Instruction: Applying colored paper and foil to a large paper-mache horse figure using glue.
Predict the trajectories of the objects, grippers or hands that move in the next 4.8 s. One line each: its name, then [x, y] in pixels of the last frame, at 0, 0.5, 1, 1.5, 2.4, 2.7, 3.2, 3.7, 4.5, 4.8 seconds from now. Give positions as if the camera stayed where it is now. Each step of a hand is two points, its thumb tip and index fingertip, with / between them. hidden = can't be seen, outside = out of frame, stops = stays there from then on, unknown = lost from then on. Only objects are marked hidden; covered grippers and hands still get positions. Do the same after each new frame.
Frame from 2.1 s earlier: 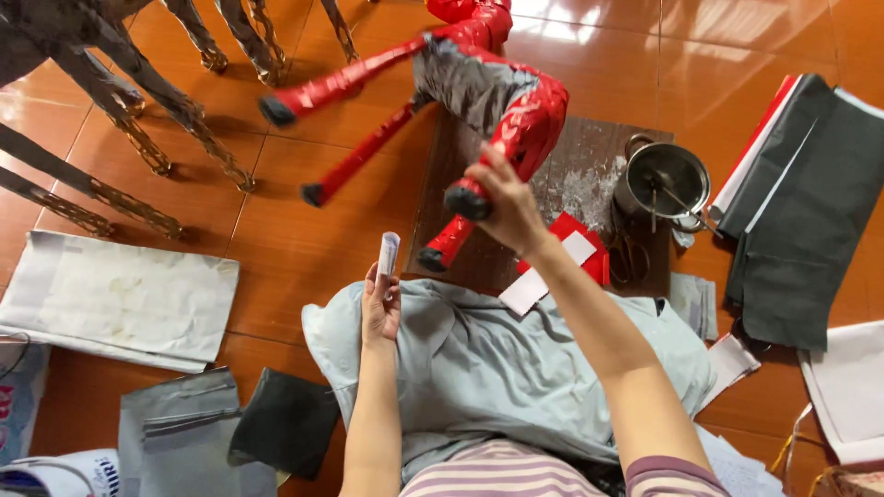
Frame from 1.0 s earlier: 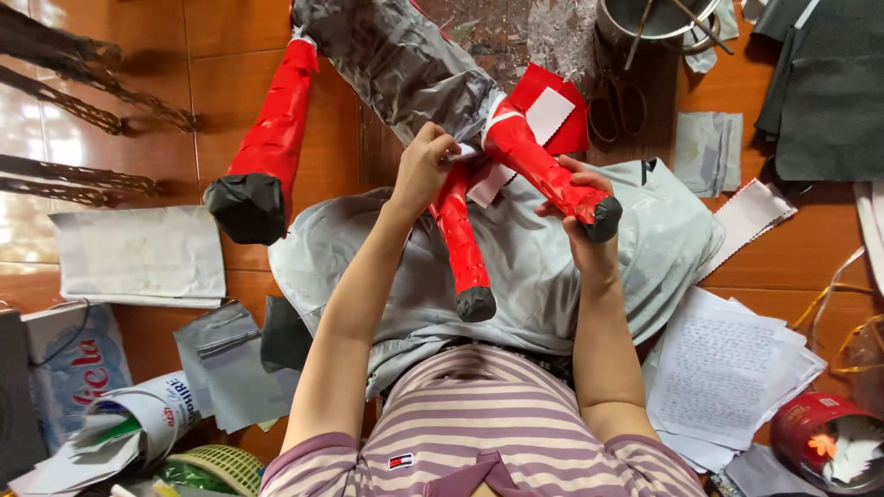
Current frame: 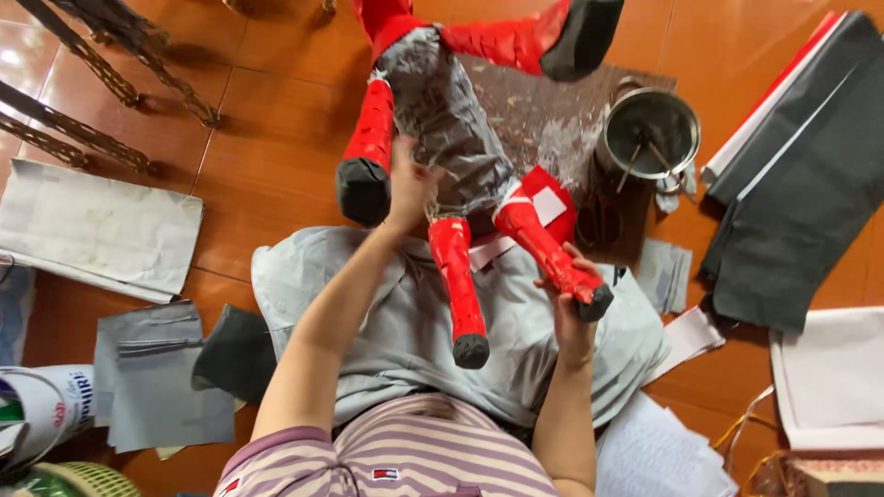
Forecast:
red paper-mache horse: [445, 124] [440, 158] [471, 187] [478, 188] [491, 185] [490, 184] [488, 186] [485, 184] [487, 177] [489, 177]
left hand: [443, 172]/[426, 146] [396, 154]/[390, 125] [276, 209]/[266, 196] [212, 151]/[202, 135] [227, 143]/[233, 139] [226, 143]/[227, 129] [233, 155]/[210, 135] [234, 149]/[210, 131] [224, 129]/[199, 108] [218, 140]/[202, 106]
right hand: [567, 299]/[579, 260] [632, 253]/[640, 226] [700, 214]/[690, 183] [698, 221]/[679, 191] [704, 220]/[675, 197] [704, 222]/[676, 195] [703, 222]/[680, 192] [704, 224]/[693, 195] [703, 222]/[684, 201] [710, 222]/[690, 199]

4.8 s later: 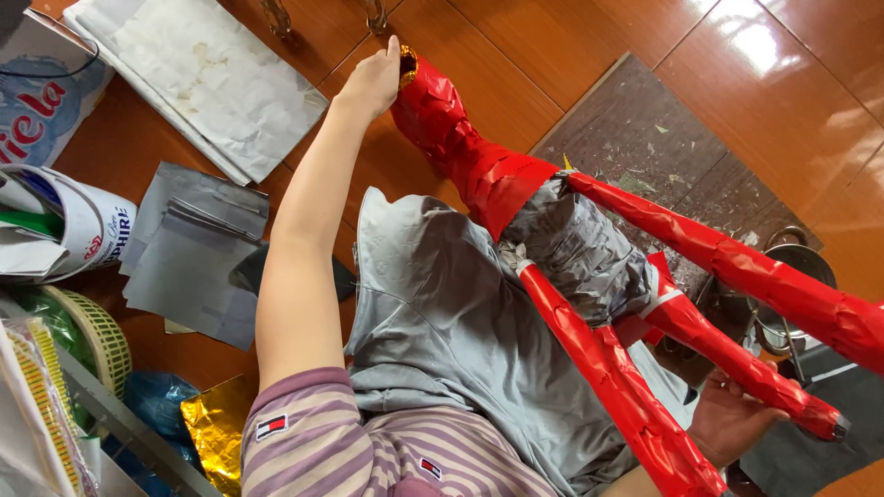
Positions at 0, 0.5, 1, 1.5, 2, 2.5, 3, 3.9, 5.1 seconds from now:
red paper-mache horse: [577, 248] [566, 250] [555, 248] [554, 249] [621, 149] [583, 186] stops
red paper strip with white back: hidden hidden hidden hidden hidden [636, 366] [626, 362] [619, 374] [517, 329]
left hand: [384, 72]/[391, 34] [382, 72]/[402, 43] [481, 279]/[509, 231] [514, 244]/[541, 210] [462, 222]/[457, 196] [483, 349]/[489, 343] [486, 447]/[479, 440] [470, 445]/[468, 439] [491, 326]/[498, 321]
right hand: [782, 417]/[770, 385] [771, 411]/[758, 377] [757, 408]/[755, 374] [765, 446]/[772, 409] [567, 246]/[585, 230] [528, 282]/[532, 255] [611, 355]/[627, 365] [631, 389]/[636, 385] [605, 369]/[616, 361]

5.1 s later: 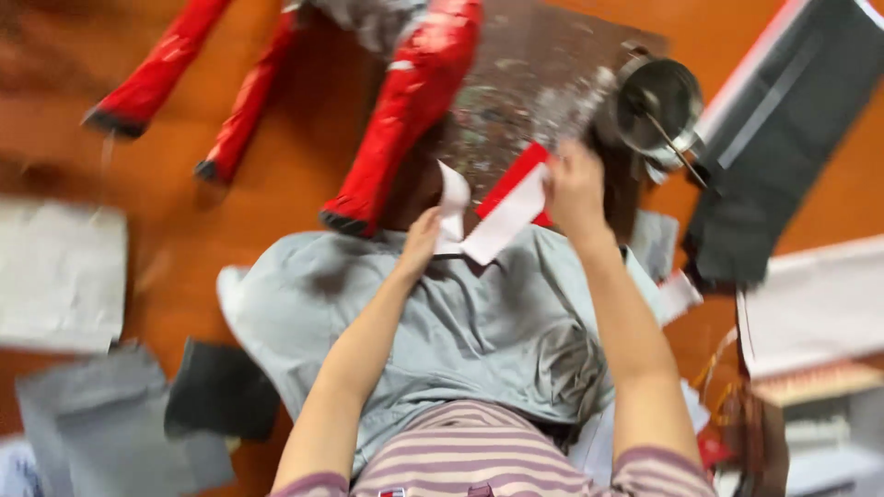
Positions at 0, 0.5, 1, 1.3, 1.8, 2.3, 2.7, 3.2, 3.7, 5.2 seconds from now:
red paper strip with white back: [452, 207] [447, 188] [435, 200] [435, 204] [440, 197] stops
wooden glue stick brush: hidden [628, 120] [461, 202] [444, 192] [448, 264] [446, 271] [467, 226] [456, 186] [460, 186] [468, 217]
left hand: [438, 219]/[443, 210] [431, 202]/[442, 206] [433, 219]/[440, 213] [437, 222]/[440, 224] [436, 215]/[441, 216] [430, 214]/[442, 214] stops
right hand: [545, 187]/[548, 174] [628, 167]/[628, 153] [498, 238]/[490, 222] [480, 226]/[468, 210] [490, 302]/[481, 286] [488, 316]/[478, 297] [502, 276]/[491, 252] [481, 235]/[470, 208] [485, 230]/[470, 208] [500, 259]/[486, 241]

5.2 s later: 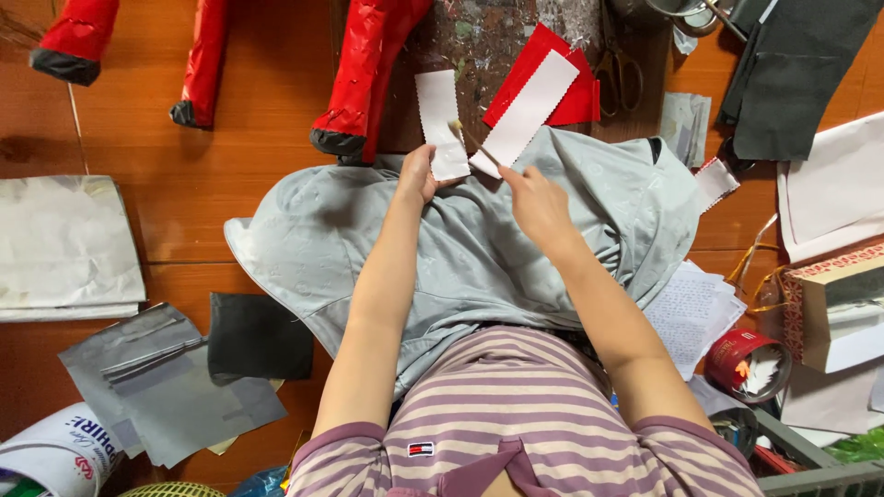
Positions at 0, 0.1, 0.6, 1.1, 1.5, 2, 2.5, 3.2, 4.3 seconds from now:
red paper-mache horse: [366, 34] [366, 34] [366, 34] [366, 34] [366, 34] [366, 34] outside outside outside
red paper strip with white back: [442, 124] [441, 123] [445, 116] [454, 116] [457, 124] [455, 125] [505, 175] [493, 172] outside
wooden glue stick brush: [477, 146] [464, 123] [507, 85] outside outside outside stops
left hand: [433, 144]/[448, 142] [433, 144]/[448, 140] [438, 140]/[451, 136] [436, 115]/[453, 105] [431, 118]/[452, 105] [425, 116]/[449, 100] [349, 45]/outside outside outside
right hand: [517, 188]/[501, 170] [504, 170]/[485, 149] [539, 132]/[525, 107] [686, 11]/outside [632, 16]/outside [488, 178]/[477, 168] [552, 165]/[559, 162] [513, 158]/[512, 153] outside

